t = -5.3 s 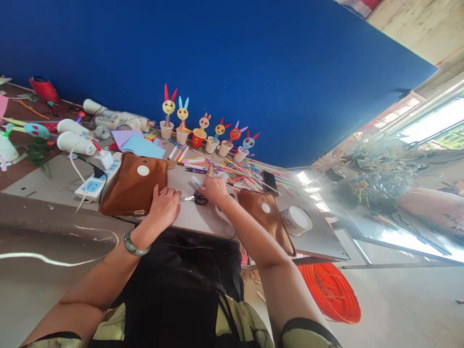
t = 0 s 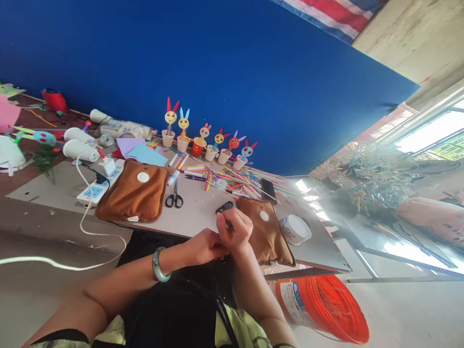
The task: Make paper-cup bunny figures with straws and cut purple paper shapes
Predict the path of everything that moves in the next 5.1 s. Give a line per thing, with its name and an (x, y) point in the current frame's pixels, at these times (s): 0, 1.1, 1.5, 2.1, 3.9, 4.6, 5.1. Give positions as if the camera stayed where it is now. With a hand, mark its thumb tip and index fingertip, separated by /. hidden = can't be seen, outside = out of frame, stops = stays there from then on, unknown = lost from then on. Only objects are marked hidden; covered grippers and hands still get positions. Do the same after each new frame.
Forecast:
cut purple paper sheet: (127, 145) (127, 145) (127, 145) (136, 142) (135, 141) (123, 143) (131, 142)
left hand: (224, 250)/(226, 255) (204, 167)/(204, 161) (156, 149)/(148, 139) (132, 146)/(104, 133) (143, 139)/(127, 141) (147, 144)/(148, 141) (165, 165)/(155, 165)
right hand: (220, 214)/(222, 227) (195, 219)/(198, 227) stops

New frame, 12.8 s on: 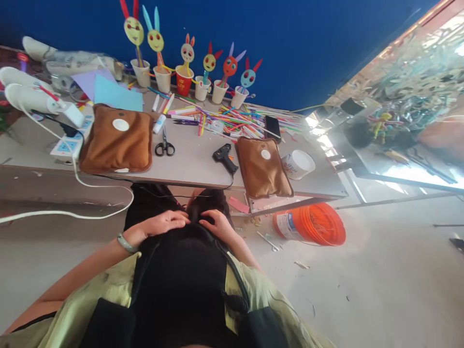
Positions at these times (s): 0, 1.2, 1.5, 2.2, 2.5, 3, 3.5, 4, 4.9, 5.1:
cut purple paper sheet: (87, 81) (87, 81) (87, 81) (87, 81) (87, 81) (87, 81) (100, 79) (115, 79) (141, 93) (141, 95)

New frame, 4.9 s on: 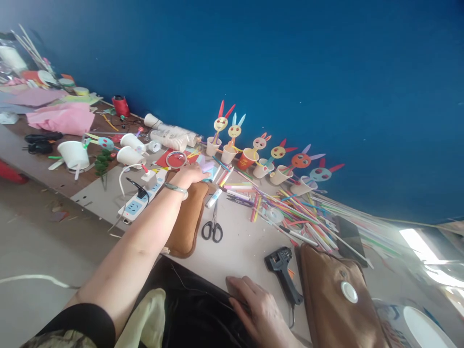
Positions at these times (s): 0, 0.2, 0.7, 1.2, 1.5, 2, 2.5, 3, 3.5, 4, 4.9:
cut purple paper sheet: (205, 166) (204, 167) (204, 164) (203, 156) (198, 152) (193, 152) (190, 147) (188, 141) (182, 134) (175, 130) (185, 135)
left hand: (210, 174)/(200, 169) (208, 174)/(197, 170) (203, 172)/(194, 168) (196, 170)/(192, 157) (193, 168)/(190, 156) (186, 167)/(186, 157) (185, 159)/(185, 150) (173, 147)/(175, 138) (168, 143)/(169, 135) (167, 142)/(168, 132) (177, 144)/(173, 135)

